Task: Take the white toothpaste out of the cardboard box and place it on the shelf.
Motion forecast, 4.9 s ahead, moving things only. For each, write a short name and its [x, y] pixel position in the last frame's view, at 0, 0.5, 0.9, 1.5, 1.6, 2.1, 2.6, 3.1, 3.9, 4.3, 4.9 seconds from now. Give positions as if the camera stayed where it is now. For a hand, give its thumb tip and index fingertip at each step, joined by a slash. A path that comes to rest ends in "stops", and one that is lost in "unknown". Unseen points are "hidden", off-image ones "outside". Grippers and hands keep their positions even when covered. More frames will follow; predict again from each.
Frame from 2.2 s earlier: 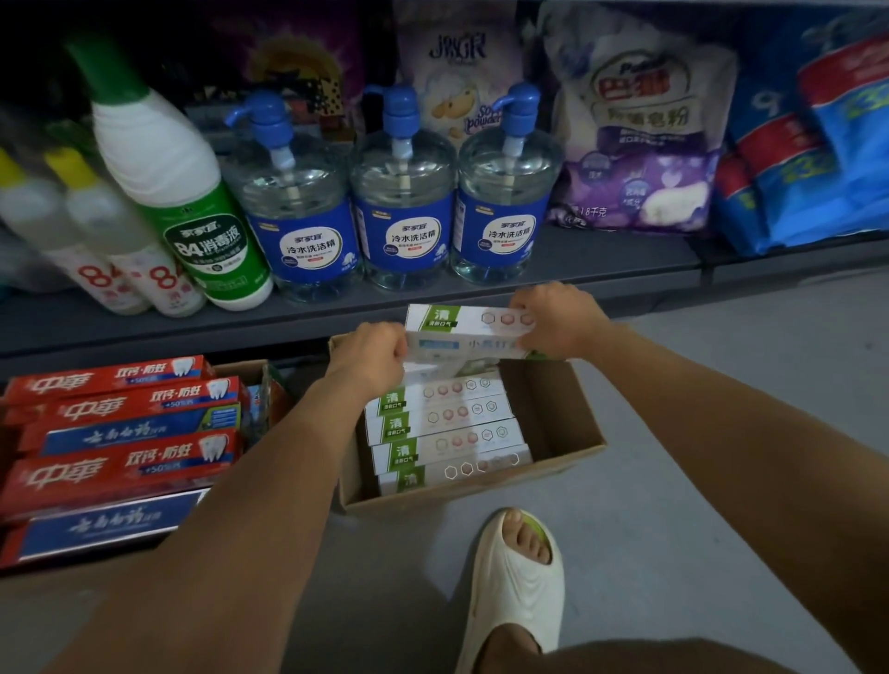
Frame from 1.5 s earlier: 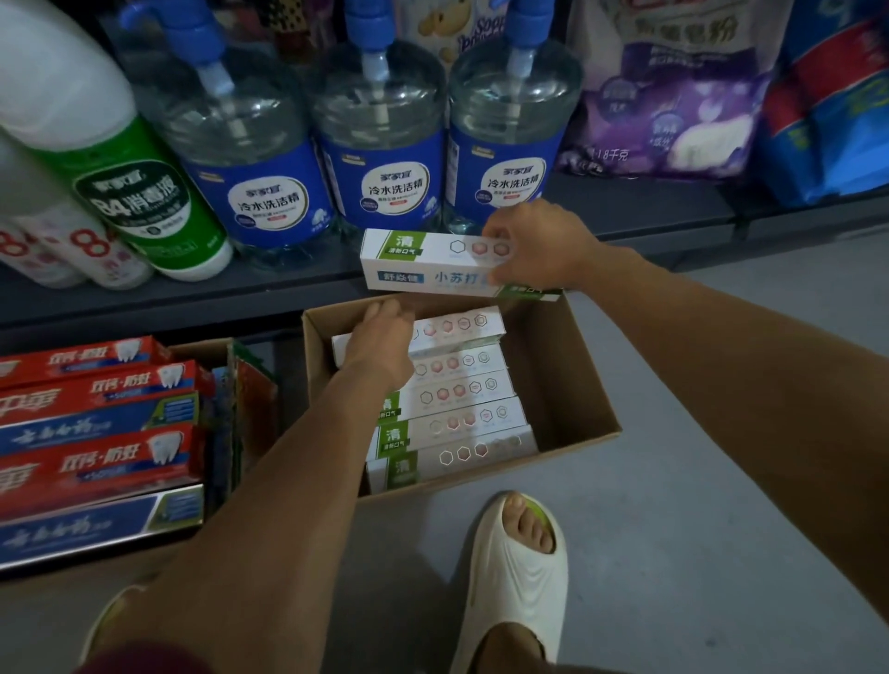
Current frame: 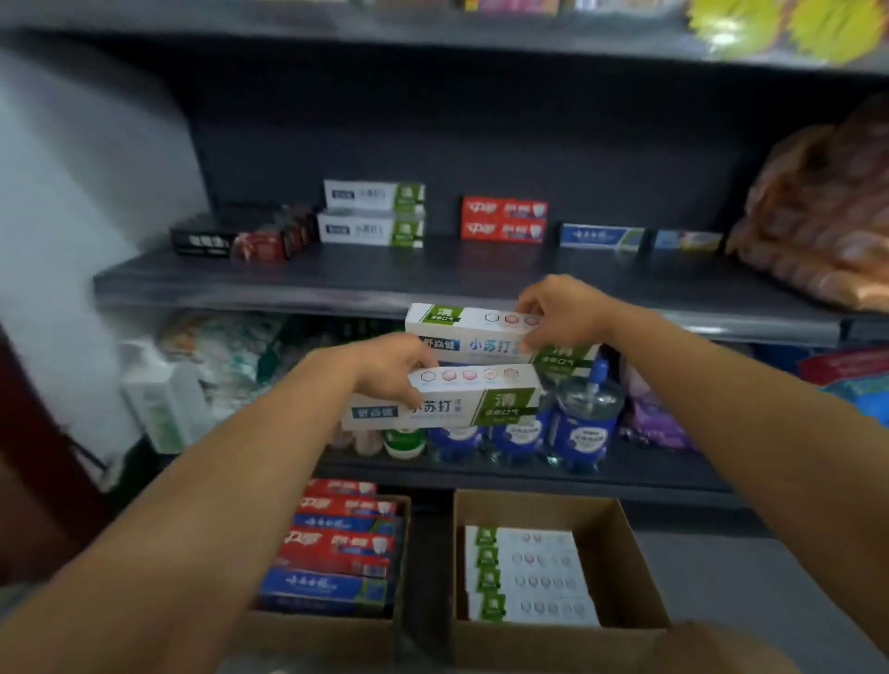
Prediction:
white and green toothpaste box: [500, 339] [401, 245] [373, 230] [356, 230] [355, 230] [356, 227] [353, 222] [361, 216] stops
white and green toothpaste box: [442, 397] [316, 294] [288, 262] [277, 245] [278, 245] [288, 245] [297, 241] [342, 242] [360, 241] [361, 241] [355, 233]
left hand: [418, 408]/[435, 392] [296, 295]/[320, 279] [269, 261]/[290, 248] [259, 243]/[278, 234] [260, 244]/[279, 235] [269, 244]/[288, 235] [279, 241]/[296, 232] [325, 240]/[339, 229] [342, 230]/[358, 222] [343, 232]/[359, 222] [368, 256]/[382, 259]
right hand: [522, 348]/[519, 324] [422, 254]/[420, 237] [389, 238]/[390, 223] [371, 238]/[374, 220] [370, 236]/[374, 219] [373, 229]/[381, 218] [379, 226]/[381, 212] [424, 216]/[428, 219] [438, 229]/[435, 236] [439, 235]/[437, 242] [444, 246]/[440, 256]

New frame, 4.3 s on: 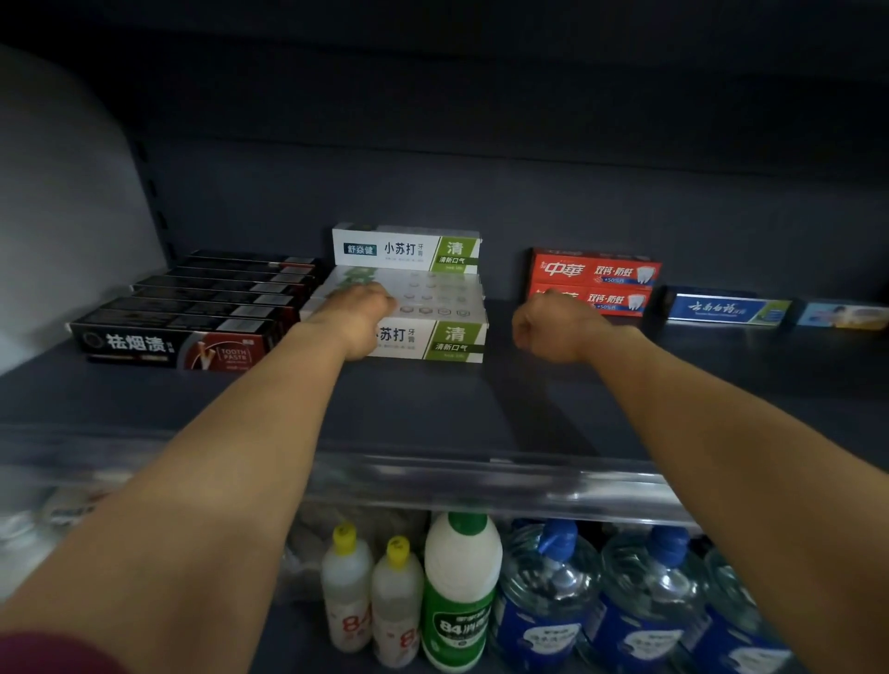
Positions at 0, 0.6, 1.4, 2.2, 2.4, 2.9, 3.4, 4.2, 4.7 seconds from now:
left hand: [370, 324]/[392, 304] [435, 417]/[457, 414] outside outside outside outside outside outside outside
right hand: [525, 333]/[518, 342] [580, 397]/[567, 412] outside outside outside outside outside outside outside

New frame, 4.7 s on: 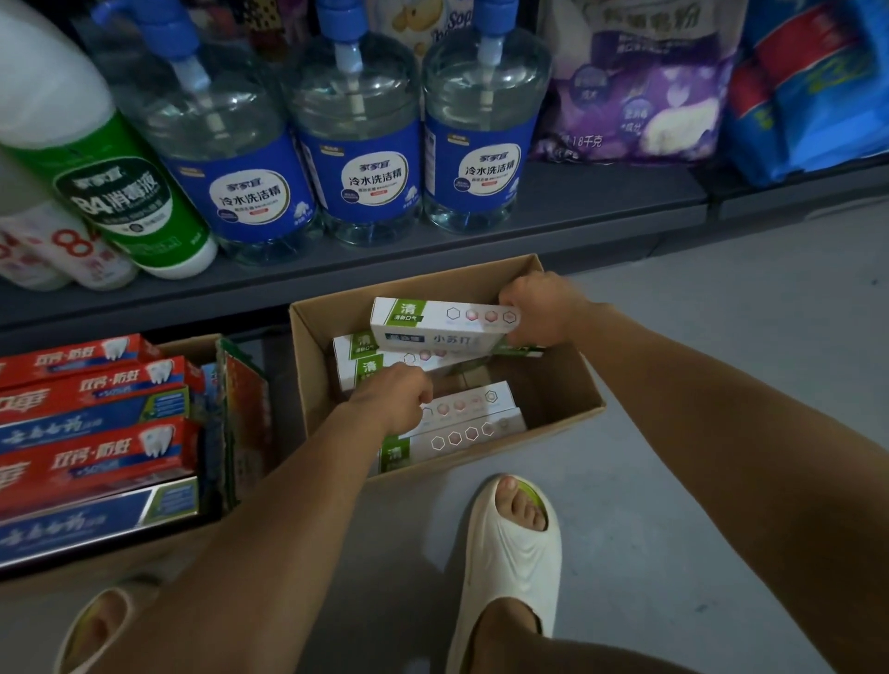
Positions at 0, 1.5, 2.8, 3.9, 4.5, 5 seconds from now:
white and green toothpaste box: [456, 327] [431, 333] hidden outside outside outside
white and green toothpaste box: [438, 410] [436, 394] hidden hidden hidden outside
right hand: [499, 336]/[500, 312] [462, 344]/[461, 313] unknown

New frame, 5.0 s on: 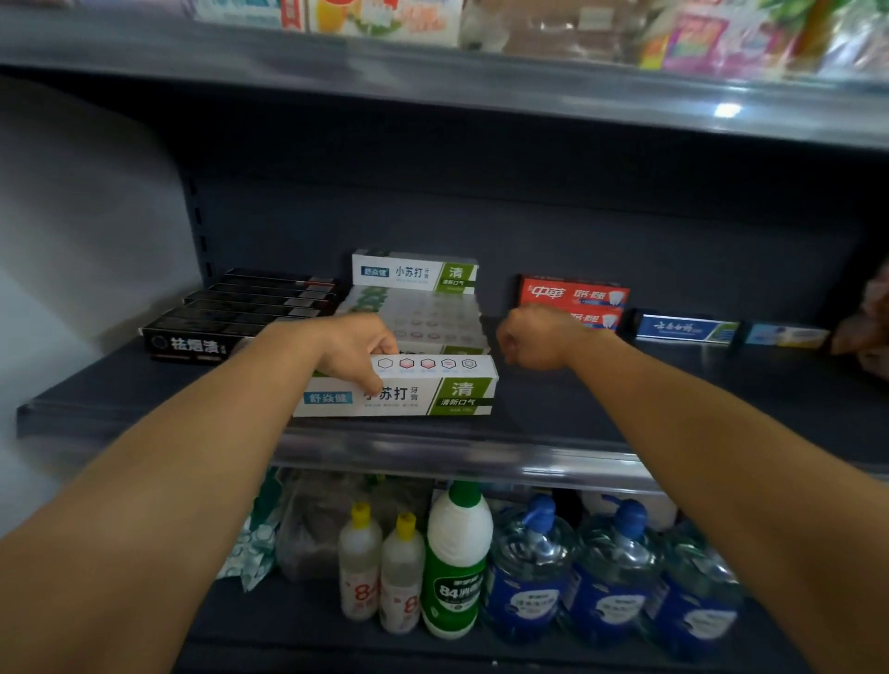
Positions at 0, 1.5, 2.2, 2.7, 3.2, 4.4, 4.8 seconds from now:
white and green toothpaste box: [394, 385] [374, 363] stops
left hand: [376, 394]/[395, 372] [426, 425]/[441, 428] outside outside outside outside outside
right hand: [509, 349]/[506, 354] [564, 418]/[561, 431] outside outside outside outside outside

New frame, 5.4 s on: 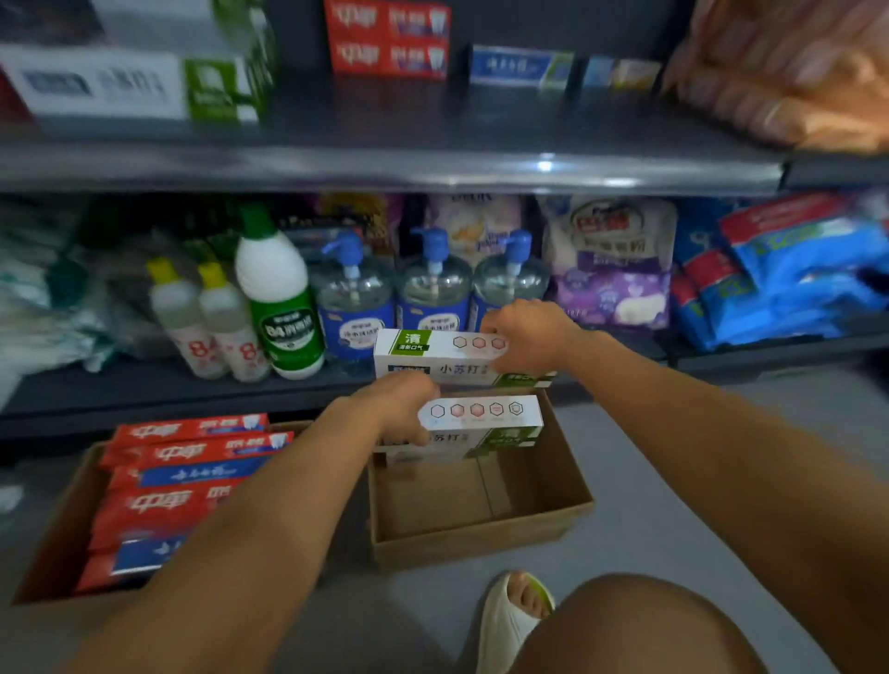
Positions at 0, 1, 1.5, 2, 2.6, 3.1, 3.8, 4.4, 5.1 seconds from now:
white and green toothpaste box: [463, 357] [110, 31] [140, 79] stops
white and green toothpaste box: [451, 425] outside outside outside outside outside outside outside outside
left hand: [427, 440]/[435, 421] outside outside outside outside outside outside outside outside
right hand: [494, 363]/[488, 339] [156, 42]/[163, 19] [171, 88]/[164, 54] [160, 76]/[154, 43] outside outside [282, 16]/[280, 27] [281, 18]/[281, 30] outside/[273, 8]

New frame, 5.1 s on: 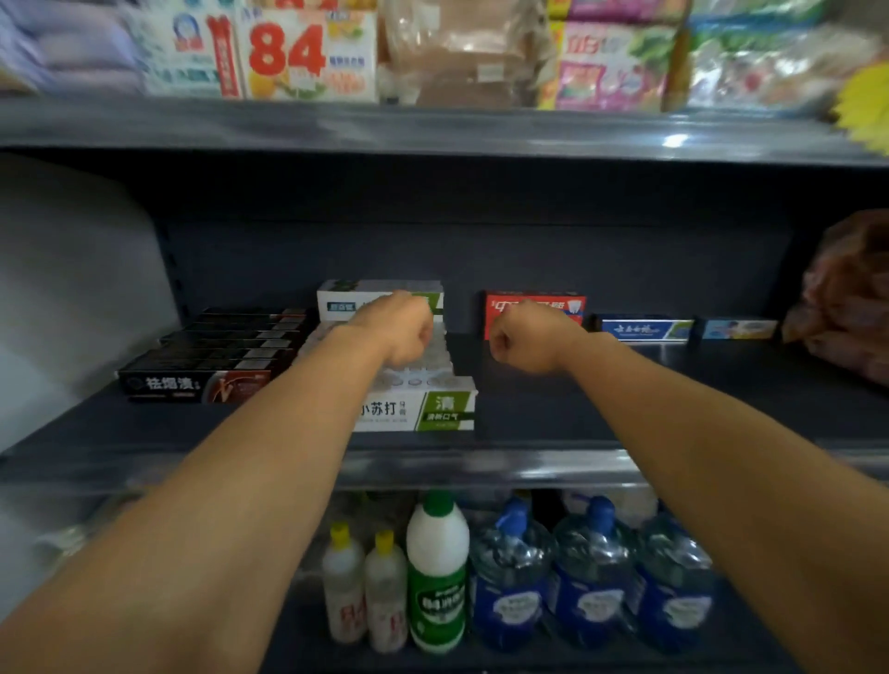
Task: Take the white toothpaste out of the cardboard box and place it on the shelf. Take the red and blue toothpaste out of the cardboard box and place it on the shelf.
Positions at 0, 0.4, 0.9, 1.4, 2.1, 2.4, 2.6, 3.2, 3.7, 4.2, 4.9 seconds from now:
white and green toothpaste box: hidden outside outside outside outside outside outside outside outside outside [435, 470]
red toothpaste box: hidden outside outside outside outside outside outside outside outside outside [272, 586]
left hand: [415, 339]/[425, 349] [516, 503]/[524, 507] outside outside outside outside outside outside outside outside [277, 605]/[292, 524]
right hand: [508, 346]/[502, 362] [627, 484]/[618, 495] outside outside outside outside outside outside outside outside [475, 490]/[467, 448]

